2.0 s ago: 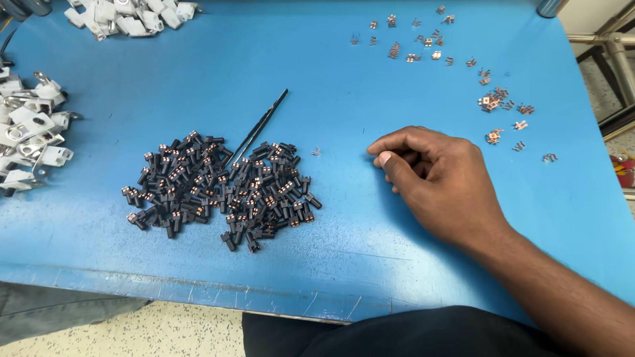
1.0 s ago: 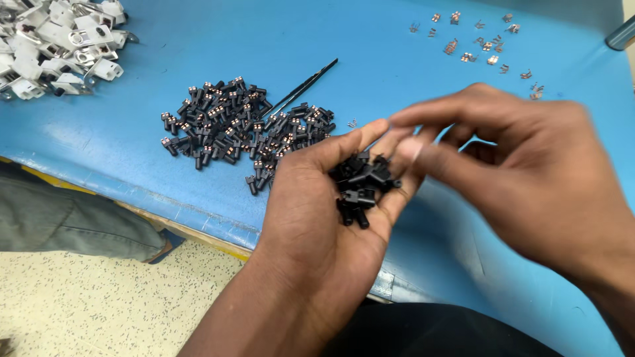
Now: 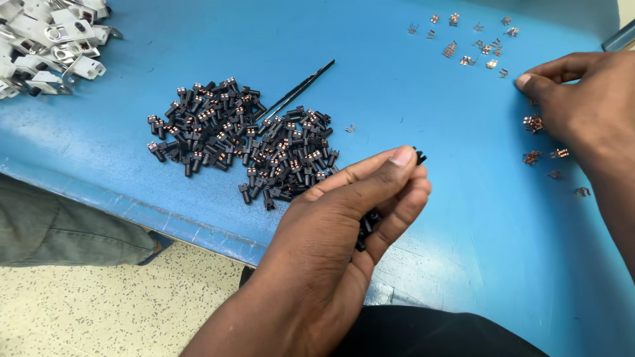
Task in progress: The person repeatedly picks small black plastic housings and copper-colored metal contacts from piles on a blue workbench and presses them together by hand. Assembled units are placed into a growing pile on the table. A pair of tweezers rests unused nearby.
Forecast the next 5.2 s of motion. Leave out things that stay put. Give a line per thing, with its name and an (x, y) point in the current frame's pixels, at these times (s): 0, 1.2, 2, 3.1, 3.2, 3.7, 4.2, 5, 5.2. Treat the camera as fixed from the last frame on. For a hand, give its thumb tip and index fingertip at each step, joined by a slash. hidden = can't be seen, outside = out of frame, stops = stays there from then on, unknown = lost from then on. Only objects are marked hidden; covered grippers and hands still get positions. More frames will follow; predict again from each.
handful of black plastic housings: (367, 226) (364, 272) (309, 251) (316, 240) (317, 244) (308, 253) (302, 244) (339, 217) (359, 227)
black plastic housing: (420, 157) (448, 213) (370, 214) (370, 214) (370, 214) (370, 214) (370, 214) hidden hidden
black plastic housing: hidden hidden hidden (360, 161) (365, 164) (361, 181) (389, 202) hidden hidden
copper metal contact: (350, 129) (350, 129) hidden (366, 129) (371, 158) hidden hidden hidden hidden
left hand: (401, 158)/(415, 163) (414, 209)/(440, 219) (311, 192)/(341, 200) (345, 178)/(367, 169) (347, 182)/(371, 170) (343, 200)/(364, 194) (294, 178)/(326, 185) (342, 160)/(366, 161) (373, 172)/(394, 170)
right hand: (526, 77)/(534, 76) (461, 192)/(441, 193) (346, 159)/(342, 141) (378, 125)/(362, 131) (397, 140)/(374, 151) (398, 208)/(372, 183) (403, 198)/(403, 197) (388, 191)/(381, 181) (423, 184)/(413, 175)

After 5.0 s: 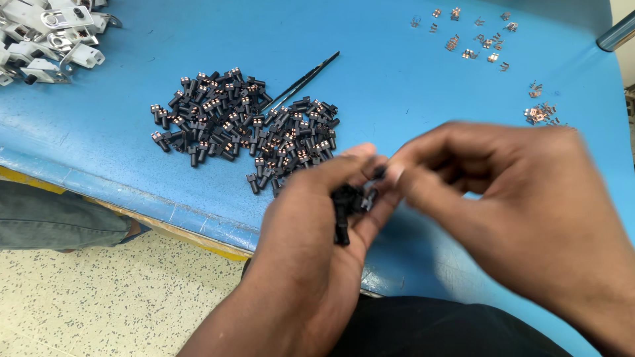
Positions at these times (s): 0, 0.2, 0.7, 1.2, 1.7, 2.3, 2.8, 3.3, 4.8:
handful of black plastic housings: (349, 206) (370, 215) (376, 214) (368, 216) (371, 214) (376, 214) (364, 218) (352, 218) (364, 213)
black plastic housing: (378, 173) (388, 171) (412, 167) (415, 163) (426, 147) (433, 130) (411, 134) (397, 163) hidden
copper metal contact: hidden hidden (496, 132) (479, 128) hidden hidden hidden hidden hidden
left hand: (353, 148)/(375, 151) (385, 159)/(404, 159) (398, 160)/(414, 168) (392, 161)/(407, 168) (400, 150)/(419, 147) (406, 135)/(425, 127) (388, 141)/(411, 139) (349, 166)/(379, 176) (379, 123)/(408, 138)
right hand: (400, 178)/(391, 169) (434, 172)/(423, 163) (557, 138)/(549, 112) (487, 144)/(505, 141) (506, 109)/(476, 118) (468, 111)/(441, 123) (433, 139)/(410, 127) (467, 131)/(474, 122) (427, 133)/(429, 109)

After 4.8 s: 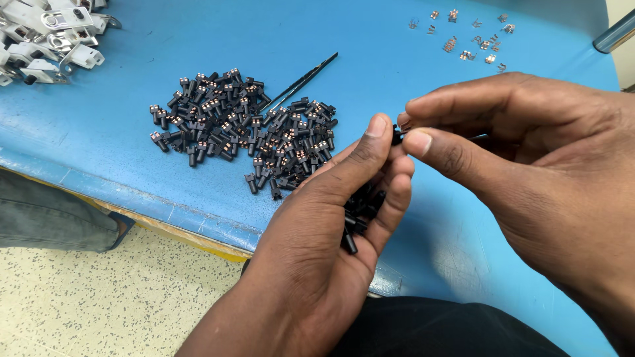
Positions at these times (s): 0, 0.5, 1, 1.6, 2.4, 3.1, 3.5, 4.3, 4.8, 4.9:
handful of black plastic housings: (361, 212) (365, 214) (362, 208) (358, 197) (387, 216) (381, 215) (386, 231) (371, 232) (369, 216) (369, 217)
black plastic housing: hidden hidden hidden hidden hidden (424, 149) (440, 162) (425, 174) stops
copper metal contact: hidden hidden hidden hidden hidden (448, 147) (443, 161) hidden hidden hidden
left hand: (376, 123)/(405, 138) (383, 134)/(408, 147) (376, 128)/(399, 140) (368, 122)/(387, 127) (392, 162)/(419, 172) (396, 146)/(423, 156) (409, 157)/(440, 163) (387, 189)/(402, 185) (394, 183)/(402, 171) (387, 173)/(393, 170)
right hand: (424, 132)/(425, 109) (422, 137)/(422, 116) (408, 139)/(408, 107) (409, 133)/(405, 100) (532, 143)/(534, 132) (475, 134)/(449, 145) (465, 143)/(438, 157) (457, 172)/(456, 168) (529, 165)/(533, 155) (506, 169)/(509, 161)

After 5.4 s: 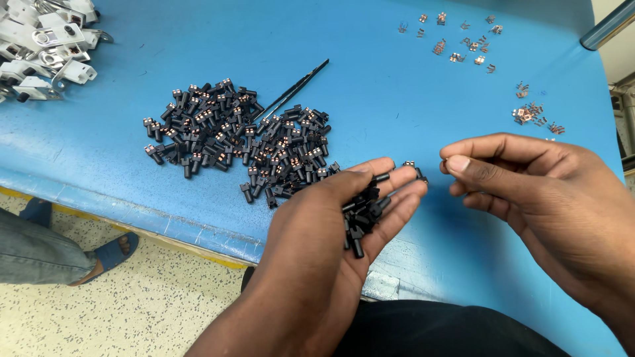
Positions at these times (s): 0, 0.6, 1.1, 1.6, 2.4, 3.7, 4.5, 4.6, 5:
handful of black plastic housings: (362, 214) (360, 241) (362, 260) (372, 261) (353, 219) (363, 225) (352, 235) (353, 233) (345, 228)
black plastic housing: (378, 179) hidden hidden hidden (420, 166) stops
black plastic housing: hidden hidden hidden hidden (361, 188) (454, 164) (436, 178) stops
black plastic housing: hidden hidden hidden hidden hidden hidden (382, 196) (385, 193) (390, 184)
copper metal contact: (443, 166) (462, 144) (444, 175) (446, 172) (449, 169) hidden hidden hidden hidden
left hand: (362, 172)/(386, 173) (404, 160)/(426, 169) (437, 194)/(449, 212) (414, 183)/(420, 220) (343, 166)/(381, 184) (362, 185)/(383, 183) (367, 187)/(384, 196) (368, 187)/(383, 196) (374, 179)/(388, 177)
right hand: (464, 160)/(447, 162) (480, 137)/(451, 145) (473, 160)/(439, 180) (432, 180)/(417, 178) (545, 161)/(538, 163) (469, 157)/(463, 161) (513, 132)/(514, 121) (495, 129)/(498, 121) (457, 110)/(459, 110)

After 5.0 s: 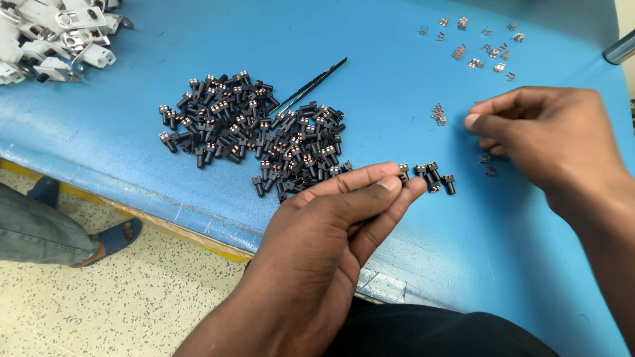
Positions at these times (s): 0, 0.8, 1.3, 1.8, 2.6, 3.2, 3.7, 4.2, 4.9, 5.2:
handful of black plastic housings: (354, 228) (378, 215) (371, 241) (374, 224) (373, 221) (372, 219) (377, 219) (387, 211) (381, 233) (380, 218)
black plastic housing: (410, 189) (438, 161) (457, 186) (443, 209) stops
black plastic housing: hidden hidden hidden (414, 167) (423, 162) (461, 185) (456, 199) stops
black plastic housing: hidden hidden hidden hidden hidden hidden (417, 173) (442, 145) (452, 171) (454, 182)
left hand: (387, 182)/(401, 180) (405, 144)/(434, 145) (397, 184)/(409, 197) (387, 164)/(409, 180) (387, 149)/(418, 157) (371, 182)/(398, 174) (398, 151)/(421, 177) (412, 140)/(437, 140) (381, 179)/(407, 200) (372, 175)/(394, 170)
right hand: (473, 117)/(475, 117) (450, 135)/(421, 153) (464, 180)/(459, 181) (480, 145)/(485, 142) (441, 141)/(412, 137) (466, 180)/(467, 167) (485, 161)/(491, 164) (468, 121)/(420, 142) (465, 162)/(459, 160) (462, 140)/(473, 141)

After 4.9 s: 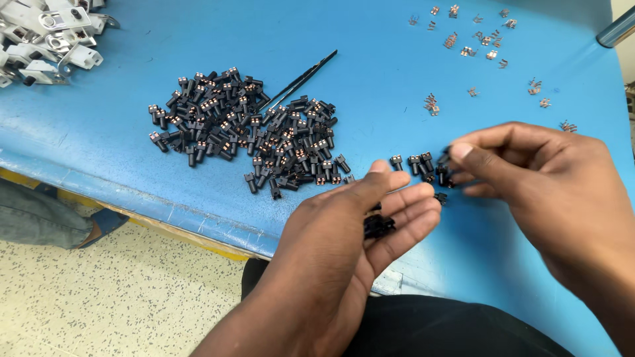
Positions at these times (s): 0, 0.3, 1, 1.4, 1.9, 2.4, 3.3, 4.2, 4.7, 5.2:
handful of black plastic housings: (376, 225) (375, 210) (364, 214) (331, 228) (318, 232) (312, 239) (303, 250) (350, 251) (368, 249) (384, 218)
black plastic housing: hidden hidden (391, 183) (356, 190) (359, 149) (387, 137) (368, 198) (420, 205) (420, 205) hidden
copper metal contact: hidden hidden hidden hidden (431, 88) (396, 134) (381, 185) hidden hidden hidden
left hand: (375, 171)/(401, 191) (365, 167)/(387, 161) (380, 153)/(398, 171) (346, 163)/(354, 185) (336, 164)/(349, 162) (350, 157)/(374, 148) (322, 195)/(370, 196) (346, 191)/(364, 198) (385, 186)/(392, 186) (387, 149)/(412, 173)
right hand: (458, 151)/(453, 150) (455, 129)/(467, 130) (495, 117)/(480, 122) (468, 127)/(474, 115) (445, 89)/(441, 86) (409, 102)/(413, 140) (412, 205)/(408, 182) (456, 93)/(451, 88) (450, 61)/(444, 53) (442, 106)/(439, 91)

